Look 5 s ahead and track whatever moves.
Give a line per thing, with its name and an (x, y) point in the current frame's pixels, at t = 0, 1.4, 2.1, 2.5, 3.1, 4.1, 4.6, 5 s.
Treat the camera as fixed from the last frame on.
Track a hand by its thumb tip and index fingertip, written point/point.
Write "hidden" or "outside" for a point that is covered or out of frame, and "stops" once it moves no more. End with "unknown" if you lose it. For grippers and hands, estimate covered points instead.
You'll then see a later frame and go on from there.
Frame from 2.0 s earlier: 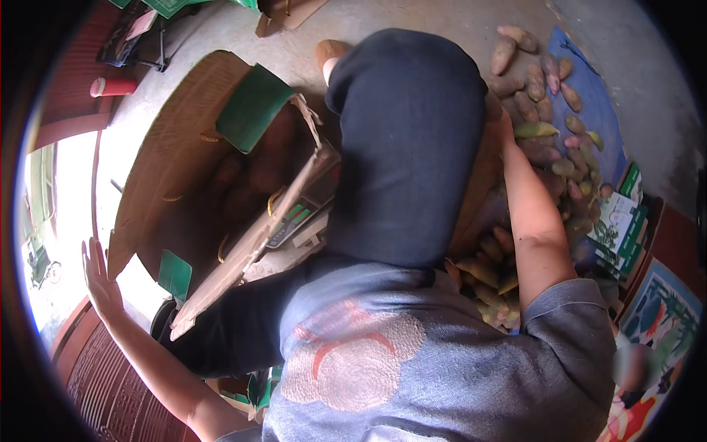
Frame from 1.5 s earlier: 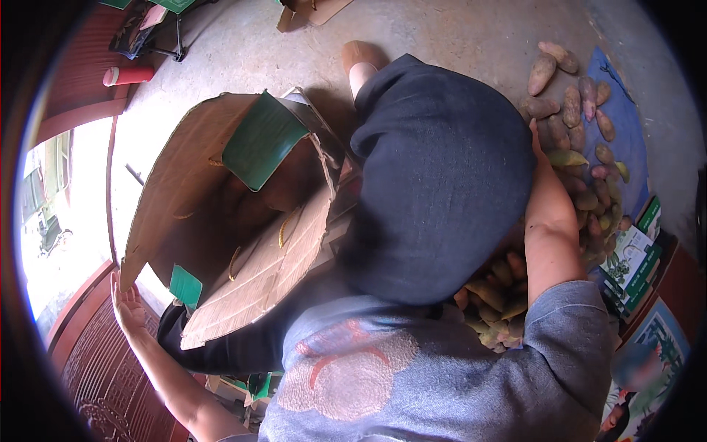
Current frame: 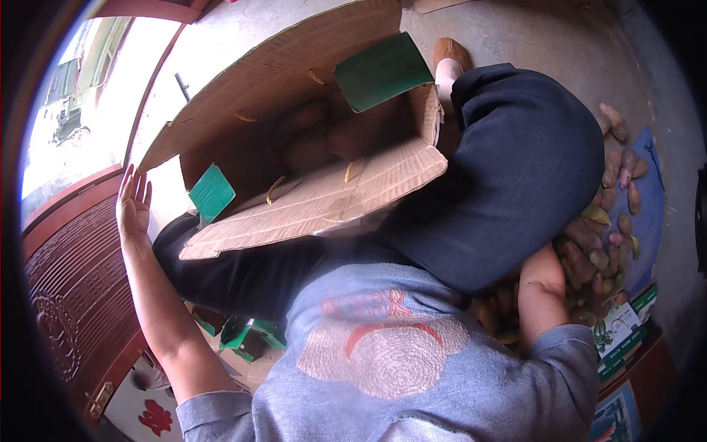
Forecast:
open green cardboard box with rope handles: (309, 138) (300, 141) (296, 150) (303, 145) (301, 144) (300, 154) stops
dark brownish radish: hidden (275, 157) (322, 152) (359, 140) (343, 147) (272, 168) (291, 163) (330, 149)
left hand: (129, 176)/(132, 165) (177, 146)/(176, 132) (168, 150)/(171, 136) (172, 149)/(175, 136) stops
right hand: (535, 184)/(557, 194) (296, 168)/(276, 129) (322, 120)/(303, 115) (382, 134)/(349, 116) (369, 147)/(329, 123) (290, 186)/(279, 145) (312, 172)/(288, 134) (351, 148)/(330, 119)

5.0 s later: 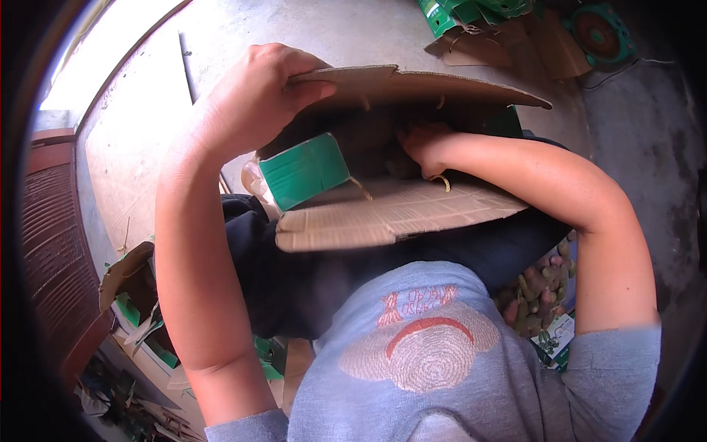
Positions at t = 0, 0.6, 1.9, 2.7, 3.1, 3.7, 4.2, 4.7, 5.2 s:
open green cardboard box with rope handles: (392, 157) (410, 160) (390, 140) (390, 140) (393, 146) (391, 144) (396, 146) (413, 141) (413, 141)
long pale green radish: hidden hidden hidden (549, 232) (637, 151) (408, 129) stops
left hand: (326, 90)/(313, 77) (316, 94)/(306, 61) (154, 109)/(158, 95) (252, 7)/(257, 1) (353, 87)/(345, 64) (350, 82)/(341, 70) (354, 79)/(347, 61) outside (165, 62)/outside
right hand: (426, 164)/(405, 134) (650, 157)/(647, 146) (453, 322)/(453, 311) (547, 233)/(560, 231) (686, 199)/(697, 170) (447, 146)/(412, 110) (648, 157)/(657, 137) (554, 220)/(558, 207) (430, 309)/(428, 304)

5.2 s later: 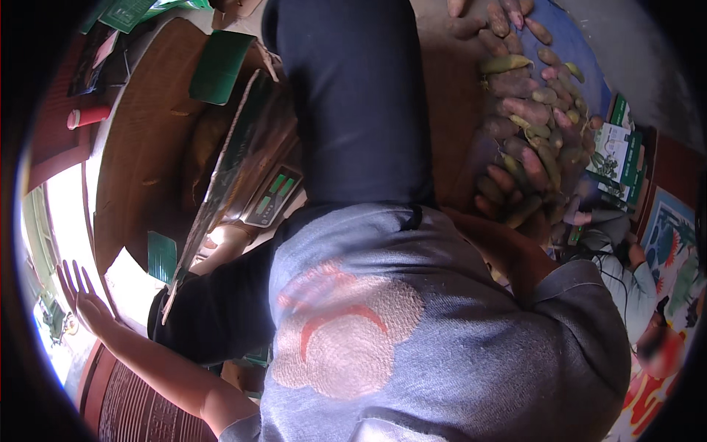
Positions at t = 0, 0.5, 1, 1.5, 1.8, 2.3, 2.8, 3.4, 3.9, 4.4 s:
open green cardboard box with rope handles: (188, 160) (188, 160) (188, 160) (188, 160) (188, 160) (196, 176) (191, 189) (193, 179) (195, 173) (195, 173)
thick tan-brown radish: hidden hidden hidden hidden (494, 88) outside (161, 109) (191, 178) (207, 200) (207, 200)
left hand: (84, 282)/(62, 258) (101, 299)/(92, 280) (114, 299)/(107, 283) (93, 290)/(88, 274) (71, 254)/(69, 232) (115, 225)/(105, 211) (109, 238)/(97, 217) (110, 232)/(108, 221) (99, 240)/(100, 217) (79, 252)/(86, 223)
right hand: (436, 220)/(433, 215) (445, 217)/(444, 208) (450, 222)/(446, 210) (456, 203)/(456, 192) (477, 91)/(491, 74) unknown

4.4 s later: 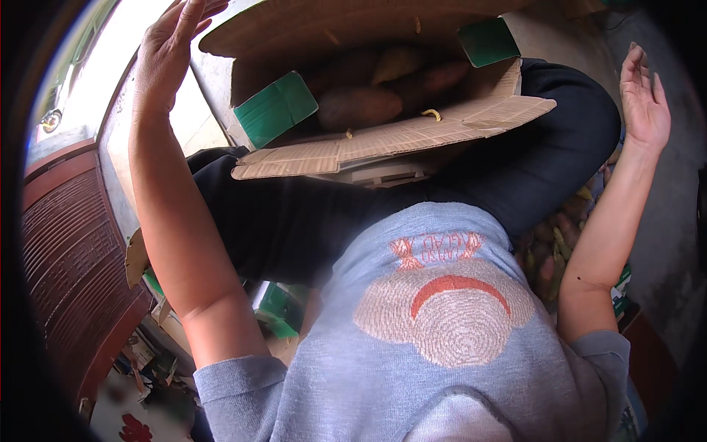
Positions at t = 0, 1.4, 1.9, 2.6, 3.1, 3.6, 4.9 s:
open green cardboard box with rope handles: (376, 88) (376, 88) (376, 88) (376, 88) (376, 76) (372, 78) (381, 70)
green radish with long root: hidden hidden hidden (619, 151) (487, 14) (361, 47) (361, 47)
left hand: outside (144, 34)/(143, 28) (116, 71)/(117, 60) outside (282, 23)/(277, 7) (265, 17)/(262, 6) outside
right hand: (656, 78)/(643, 49) (511, 301)/(509, 293) (494, 301)/(496, 298) (633, 155)/(638, 154) outside (597, 18)/outside (630, 59)/(623, 40)

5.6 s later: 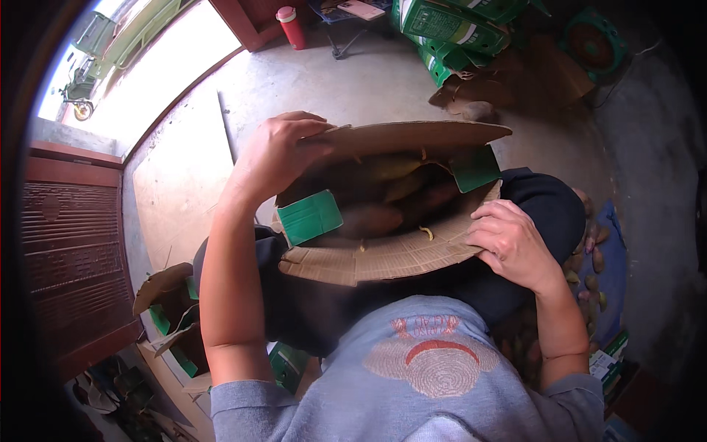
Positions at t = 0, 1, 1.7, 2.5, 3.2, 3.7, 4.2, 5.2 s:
open green cardboard box with rope handles: (387, 201) (339, 168) (167, 217) (168, 234) stops
green and white radish gift box: hidden outside outside outside outside outside outside (392, 50)
long pale green radish: (404, 187) (374, 154) (177, 213) hidden hidden hidden hidden hidden
thick tan-brown radish: (370, 220) (324, 204) (167, 247) hidden hidden hidden hidden hidden
green radish with long root: (384, 169) (330, 145) (153, 218) hidden hidden hidden hidden hidden
left hand: (325, 147)/(330, 122) (274, 103)/(270, 97) (109, 211)/(106, 206) (123, 156)/(114, 139) (236, 55)/(234, 38) (242, 70)/(242, 44) (259, 56)/(262, 30) (210, 72)/(204, 54)
right hand: (483, 247)/(479, 240) (411, 172)/(398, 165) (172, 239)/(172, 239) (351, 146)/(338, 135) (532, 22)/(530, 29) (542, 1)/(538, 15) outside (474, 20)/(473, 20)

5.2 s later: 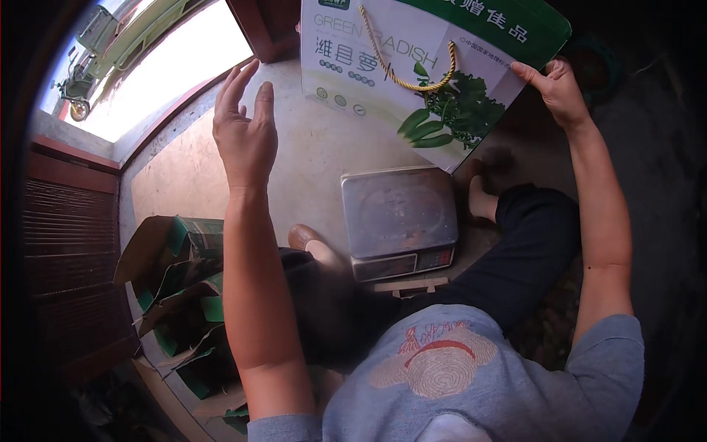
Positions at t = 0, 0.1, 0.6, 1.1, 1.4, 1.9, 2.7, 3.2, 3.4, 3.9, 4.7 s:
green and white radish gift box: (420, 77) (398, 87) (391, 191) (406, 223) (401, 233) (401, 245) (403, 247) (405, 249) (409, 244) (429, 227) (428, 240)
stout grey-brown radish: (497, 158) (497, 158) (497, 158) (497, 158) (497, 158) (497, 158) (500, 179) (512, 145) (530, 121) (412, 210) hidden
left hand: (267, 84)/(258, 63) (257, 87)/(244, 70) (251, 103)/(245, 89) (360, 186)/(362, 161) (360, 178)/(366, 168) (365, 175)/(379, 165) (362, 179)/(376, 167) (366, 170)/(377, 162) (372, 166)/(380, 160) (374, 171)/(375, 164) (363, 179)/(372, 173)
right hand: (515, 67)/(514, 66) (498, 85)/(496, 82) (497, 196)/(484, 191) (528, 222)/(501, 214) (540, 161)/(528, 147) (523, 170)/(511, 153) (514, 181)/(497, 157) (525, 161)/(517, 132) (540, 141)/(535, 102) (439, 225)/(422, 193) (389, 221)/(376, 212)

